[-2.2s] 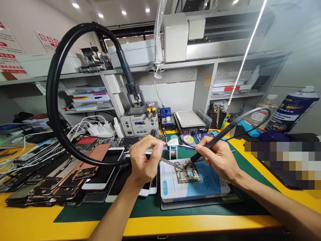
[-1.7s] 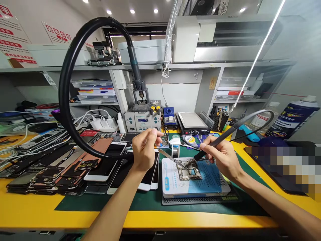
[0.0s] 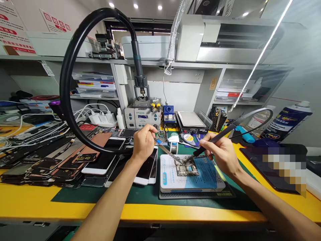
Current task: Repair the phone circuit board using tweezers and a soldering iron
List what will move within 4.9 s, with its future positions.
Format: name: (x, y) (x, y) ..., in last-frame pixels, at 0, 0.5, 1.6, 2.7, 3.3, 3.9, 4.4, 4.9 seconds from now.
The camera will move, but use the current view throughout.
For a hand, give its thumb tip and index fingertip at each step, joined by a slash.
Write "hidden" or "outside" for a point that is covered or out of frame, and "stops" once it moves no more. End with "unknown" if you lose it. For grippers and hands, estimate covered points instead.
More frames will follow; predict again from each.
black soldering iron: (213, 141) (213, 141) (212, 120) (175, 107) (168, 110) stops
flat metal tweezers: (164, 149) (165, 151) (169, 147) (172, 146) (170, 147) (174, 148) (165, 149) (162, 150)
yellow squeeze bottle with needle tip: (225, 127) (225, 127) (225, 127) (225, 127) (225, 127) (225, 127) (229, 127) (246, 123)
left hand: (154, 126)/(156, 134) (164, 134)/(160, 139) (164, 137)/(162, 135) (163, 136)/(161, 133) (161, 136)/(159, 134) (162, 136)/(160, 134) (156, 136)/(156, 142) (153, 138)/(155, 144)
right hand: (200, 141)/(205, 149) (199, 141)/(204, 150) (200, 120)/(206, 124) (169, 104)/(172, 104) (164, 113)/(166, 115) (230, 121)/(233, 121) (222, 127)/(226, 126) (226, 124)/(230, 123)

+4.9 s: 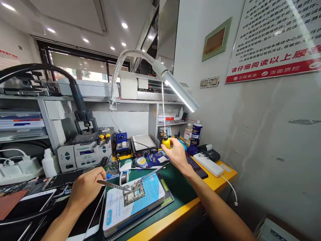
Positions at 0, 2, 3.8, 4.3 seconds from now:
flat metal tweezers: (111, 185) (124, 177) stops
yellow squeeze bottle with needle tip: (166, 142) (156, 189) (157, 187) (162, 170)
left hand: (99, 175)/(102, 181) (111, 168)/(109, 166) stops
right hand: (163, 143)/(165, 141) (155, 196)/(164, 192) (157, 193)/(165, 190) (159, 179)/(164, 173)

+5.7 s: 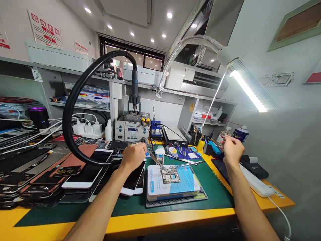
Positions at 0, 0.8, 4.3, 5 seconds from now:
flat metal tweezers: (156, 161) (148, 162) (157, 167) (155, 168)
left hand: (147, 148)/(145, 148) (145, 147)/(141, 150) (149, 148)/(155, 153) (150, 148)/(155, 155)

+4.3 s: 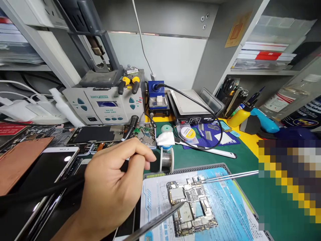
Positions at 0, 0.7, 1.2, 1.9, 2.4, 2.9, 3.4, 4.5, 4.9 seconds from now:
flat metal tweezers: (155, 222) (152, 210) (161, 197) (161, 202) (160, 201) (159, 202) (159, 201) stops
left hand: (136, 151)/(152, 166) (137, 152)/(151, 166) (140, 152)/(153, 165) (141, 155)/(154, 169) (140, 155)/(154, 170) (141, 156)/(155, 171) (140, 156)/(154, 171) (141, 158)/(155, 171) (142, 158)/(155, 171)

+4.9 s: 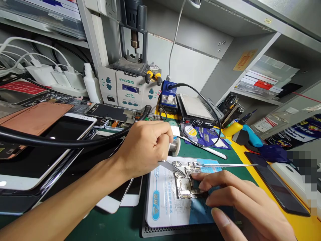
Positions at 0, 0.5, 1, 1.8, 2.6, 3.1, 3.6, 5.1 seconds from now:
flat metal tweezers: (171, 167) (172, 167) (171, 167) (174, 161) (174, 152) (176, 150) (175, 151) (173, 156)
white toothbrush: (207, 149) (207, 149) (207, 149) (207, 149) (218, 156) (232, 153) (277, 199) (228, 183)
left hand: (160, 135)/(168, 147) (161, 134)/(168, 146) (161, 134)/(169, 147) (156, 126)/(163, 140) (149, 121)/(158, 133) (160, 115)/(157, 128) (151, 119)/(158, 131) (159, 137)/(165, 147)
right hand: (205, 203)/(208, 207) (194, 210)/(206, 203) (217, 204)/(212, 215) (284, 167)/(277, 175) (219, 160)/(219, 158) (265, 148)/(258, 150) outside (262, 185)/(257, 183)

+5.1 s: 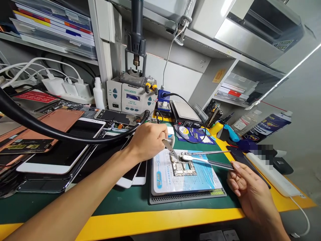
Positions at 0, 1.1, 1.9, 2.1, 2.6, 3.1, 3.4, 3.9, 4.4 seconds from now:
left hand: (158, 134)/(163, 141) (158, 137)/(163, 143) (159, 139)/(164, 144) (159, 140)/(164, 145) (160, 143)/(164, 147) (161, 145)/(165, 149) stops
right hand: (231, 162)/(231, 164) (234, 164)/(234, 168) (242, 164)/(240, 163) (242, 165)/(239, 163) (240, 164)/(238, 164) stops

